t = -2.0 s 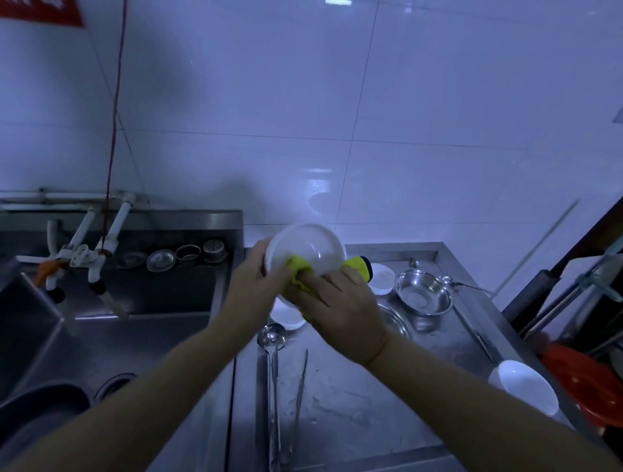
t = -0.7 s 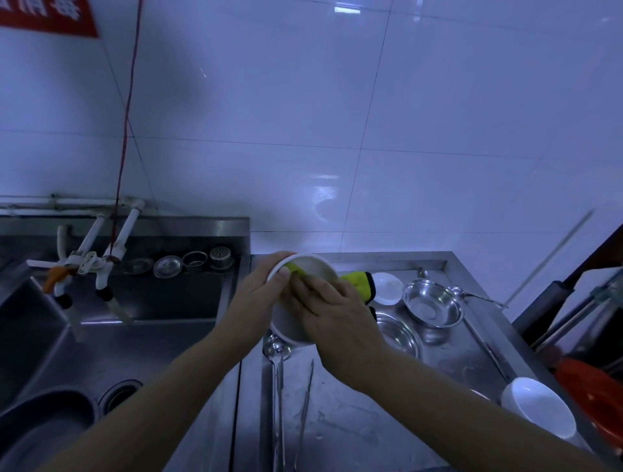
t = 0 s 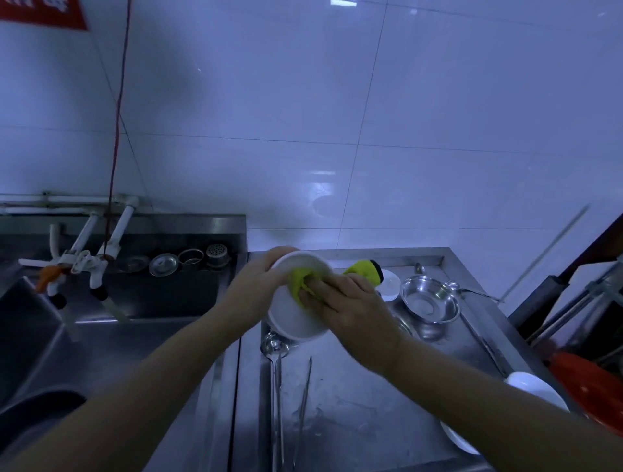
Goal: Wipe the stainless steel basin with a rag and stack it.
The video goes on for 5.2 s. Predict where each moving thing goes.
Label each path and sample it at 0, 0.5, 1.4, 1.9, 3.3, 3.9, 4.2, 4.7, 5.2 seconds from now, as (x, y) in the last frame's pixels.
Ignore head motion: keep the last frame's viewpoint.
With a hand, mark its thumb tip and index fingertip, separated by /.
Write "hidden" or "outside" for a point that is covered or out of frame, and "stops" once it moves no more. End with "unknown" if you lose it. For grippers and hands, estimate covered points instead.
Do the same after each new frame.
yellow-green rag with black trim: (329, 279) (319, 314) (333, 277) (365, 331) (339, 302) (347, 311) (325, 292) (367, 341) (404, 361)
white ceramic bowl: (302, 296) (295, 321) (320, 306) (333, 299) (310, 283) (317, 283) (313, 279) (336, 296) (366, 333)
left hand: (292, 278)/(309, 257) (287, 304)/(301, 284) (321, 309)/(332, 303) (318, 304)/(331, 291) (300, 290)/(311, 281) (297, 286)/(305, 281) (299, 287)/(312, 283) (307, 305)/(322, 292) (356, 334)/(370, 333)
right hand: (323, 299)/(304, 289) (318, 334)/(310, 339) (333, 301)/(323, 276) (365, 258)/(348, 251) (337, 266)/(330, 239) (358, 289)/(345, 259) (327, 304)/(310, 286) (373, 279)/(358, 253) (392, 300)/(372, 290)

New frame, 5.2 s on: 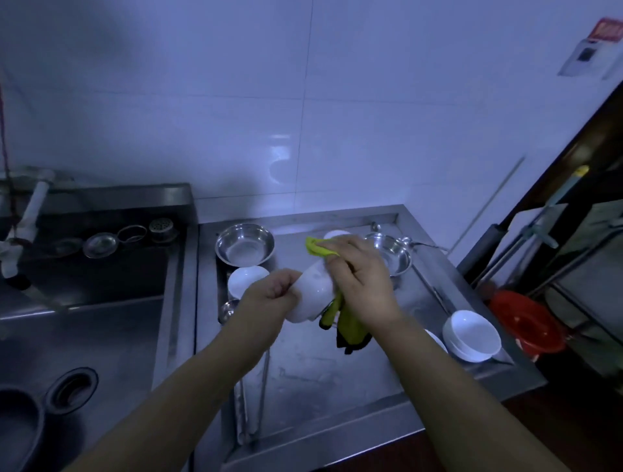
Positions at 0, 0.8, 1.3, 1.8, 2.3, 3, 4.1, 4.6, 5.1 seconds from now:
yellow-green rag with black trim: (347, 311) (521, 360) (485, 336) (367, 302) (321, 316) (308, 314) (281, 217) (281, 240) (284, 227)
white ceramic bowl: (312, 290) (430, 342) (420, 342) stops
white ceramic bowl: (247, 282) (247, 282) (247, 282) (247, 282) (250, 280) (253, 282) (262, 216) (273, 225) (288, 192)
left hand: (299, 292)/(313, 289) (410, 383)/(427, 374) (406, 372)/(418, 353) (239, 292)/(233, 290) (234, 291)/(233, 292) (237, 265)/(242, 267) (241, 204)/(237, 197) (252, 200)/(264, 199) (259, 184)/(268, 165)
right hand: (334, 255)/(313, 246) (527, 324)/(518, 312) (481, 300)/(468, 289) (364, 270)/(352, 261) (323, 288)/(312, 277) (309, 283)/(295, 270) (271, 233)/(266, 214) (278, 256)/(271, 248) (275, 236)/(262, 225)

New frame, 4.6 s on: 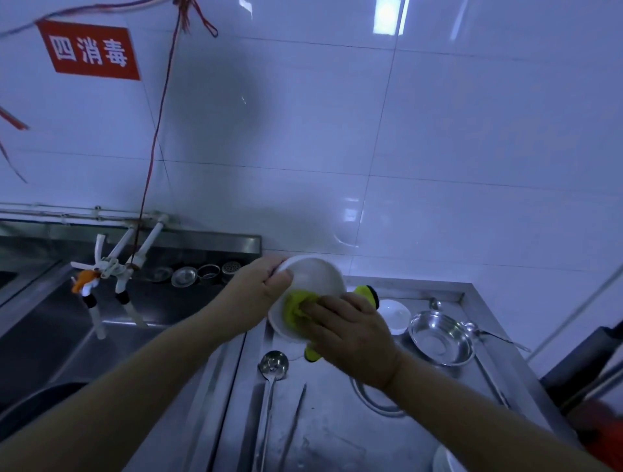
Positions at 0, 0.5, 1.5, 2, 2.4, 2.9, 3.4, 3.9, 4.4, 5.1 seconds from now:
yellow-green rag with black trim: (313, 309) (317, 298) (317, 317) (348, 268) (304, 289) (348, 304) (352, 297) (351, 292) (355, 307) (353, 306)
white ceramic bowl: (306, 296) (321, 271) (302, 270) (300, 291) (304, 278) (325, 291) (327, 273) (328, 274) (333, 279) (333, 290)
left hand: (291, 272)/(304, 271) (299, 260)/(311, 244) (286, 273)/(288, 256) (284, 273)/(283, 263) (283, 265)/(288, 248) (306, 271)/(323, 252) (305, 258)/(318, 240) (308, 264)/(318, 247) (313, 255)/(332, 240) (315, 269)/(330, 255)
right hand: (308, 324)/(304, 315) (308, 305)/(298, 293) (302, 307)/(340, 276) (336, 284)/(360, 275) (296, 331)/(296, 286) (318, 326)/(307, 317) (308, 309)/(302, 295) (319, 304)/(313, 296) (314, 317)/(298, 303) (322, 322)/(314, 315)

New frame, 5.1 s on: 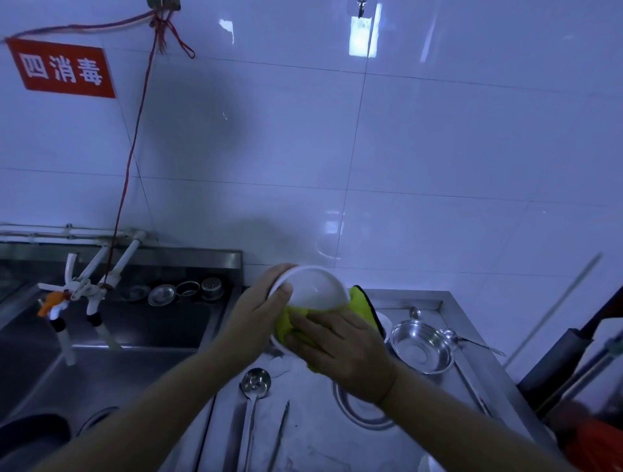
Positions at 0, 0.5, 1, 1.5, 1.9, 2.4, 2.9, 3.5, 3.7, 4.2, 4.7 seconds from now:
yellow-green rag with black trim: (329, 319) (326, 307) (320, 305) (314, 322) (320, 329) (320, 286) (351, 316) (334, 292) (332, 282) (306, 258) (317, 276)
white ceramic bowl: (310, 304) (310, 287) (308, 286) (297, 316) (298, 319) (304, 311) (319, 298) (301, 277) (310, 282) (301, 280) (302, 274)
left hand: (290, 284)/(304, 269) (292, 293)/(295, 262) (295, 295)/(296, 271) (276, 300)/(292, 276) (277, 354)/(286, 347) (302, 310)/(313, 303) (301, 302)/(311, 290) (273, 277)/(287, 268) (286, 282)/(300, 273) (293, 274)/(304, 267) (286, 278)/(295, 271)
right hand: (299, 337)/(290, 330) (291, 321)/(283, 309) (298, 317)/(289, 311) (308, 340)/(303, 344) (322, 339)/(309, 313) (315, 305)/(307, 282) (355, 276)/(330, 250) (352, 298)/(330, 282) (342, 279)/(325, 260) (316, 267)/(303, 241) (333, 287)/(314, 259)

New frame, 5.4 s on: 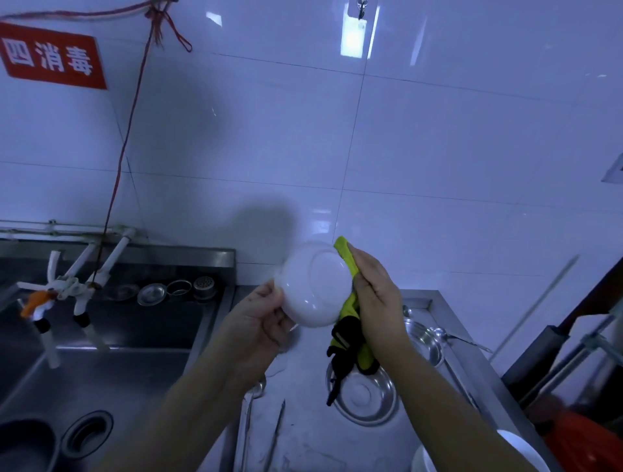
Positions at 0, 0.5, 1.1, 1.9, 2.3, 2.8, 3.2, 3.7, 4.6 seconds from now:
yellow-green rag with black trim: (350, 319) (284, 294) (378, 379) outside outside (537, 365) (460, 339) (434, 342) (404, 376)
white ceramic bowl: (314, 284) (281, 316) (354, 342) (501, 457) (500, 466) outside outside hidden hidden
white ceramic bowl: hidden hidden (360, 324) (360, 324) (360, 324) (360, 324) (362, 327) (349, 327) (294, 346)
left hand: (283, 290)/(298, 279) (260, 308)/(277, 300) (324, 338)/(336, 338) (510, 465)/(528, 467) outside (404, 348)/(403, 343) (367, 331)/(357, 339) (350, 336)/(350, 332) (315, 379)/(297, 350)
right hand: (358, 278)/(344, 246) (285, 291)/(255, 274) (388, 331)/(367, 310) outside outside (529, 335)/(519, 322) (454, 315)/(446, 307) (429, 318)/(422, 307) (386, 342)/(381, 333)

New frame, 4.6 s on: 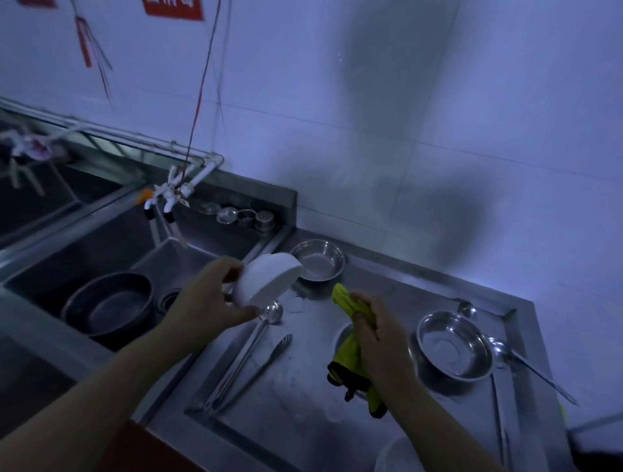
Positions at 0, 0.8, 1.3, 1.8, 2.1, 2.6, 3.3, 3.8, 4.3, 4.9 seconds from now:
yellow-green rag with black trim: (354, 350) (225, 258) (223, 242) (226, 240) (226, 252) (217, 237) (219, 241) (216, 236) (222, 243) (236, 232)
white ceramic bowl: (267, 279) (248, 227) (240, 225) (254, 226) (242, 244) (249, 226) (248, 228) (244, 221) (235, 232) (233, 233)
left hand: (260, 311)/(247, 277) (205, 202)/(209, 193) (202, 194)/(214, 188) (216, 216)/(220, 200) (197, 214)/(222, 205) (202, 207)/(211, 191) (199, 215)/(216, 198) (206, 218)/(206, 197) (192, 210)/(213, 194) (187, 211)/(208, 192)
right hand: (354, 310)/(345, 297) (187, 267)/(196, 230) (203, 245)/(204, 242) (210, 244)/(208, 239) (215, 263)/(208, 254) (205, 246)/(199, 237) (214, 248)/(205, 238) (206, 239)/(204, 233) (210, 248)/(209, 245) (220, 250)/(221, 227)

